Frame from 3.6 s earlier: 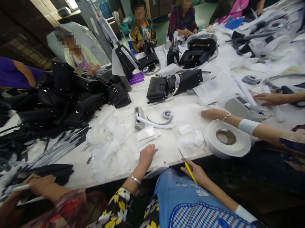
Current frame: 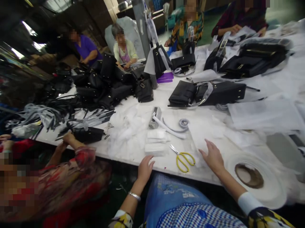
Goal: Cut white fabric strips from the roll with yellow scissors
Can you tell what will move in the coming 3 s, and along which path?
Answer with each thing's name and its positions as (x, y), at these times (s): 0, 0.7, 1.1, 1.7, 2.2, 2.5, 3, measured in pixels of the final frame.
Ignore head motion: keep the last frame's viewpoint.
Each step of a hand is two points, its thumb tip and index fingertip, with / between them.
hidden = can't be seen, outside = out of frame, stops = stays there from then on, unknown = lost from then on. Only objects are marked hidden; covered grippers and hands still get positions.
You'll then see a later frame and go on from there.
left hand: (154, 162)/(155, 157) (151, 154)/(156, 157) (151, 149)/(157, 153) (152, 153)/(153, 155) (159, 137)/(161, 128) (160, 138)/(161, 129) (160, 140)/(161, 132)
right hand: (200, 149)/(203, 142) (154, 134)/(156, 130) (154, 135)/(155, 130) (159, 152)/(159, 152) (160, 152)/(160, 153) (160, 155)/(159, 157) (161, 152)/(160, 153)

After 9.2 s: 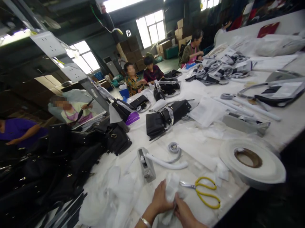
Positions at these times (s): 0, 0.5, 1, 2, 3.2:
stack of cut white fabric pieces: (171, 192) (173, 187) (171, 187) (167, 182) (166, 176)

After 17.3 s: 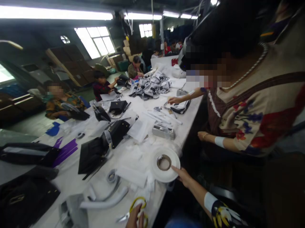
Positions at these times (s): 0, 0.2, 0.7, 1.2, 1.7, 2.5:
yellow-handled scissors: (133, 213) (134, 212) (131, 216) (142, 224) outside (203, 194)
left hand: (143, 209)/(144, 202) (139, 212)/(139, 203) outside/(126, 223) (122, 213)/(124, 203) (169, 183)/(172, 186) (174, 186)/(170, 170)
right hand: (172, 165)/(172, 165) (172, 165)/(172, 165) (139, 220)/(134, 208) outside/(140, 217) outside/(194, 215) (193, 184)/(196, 194)

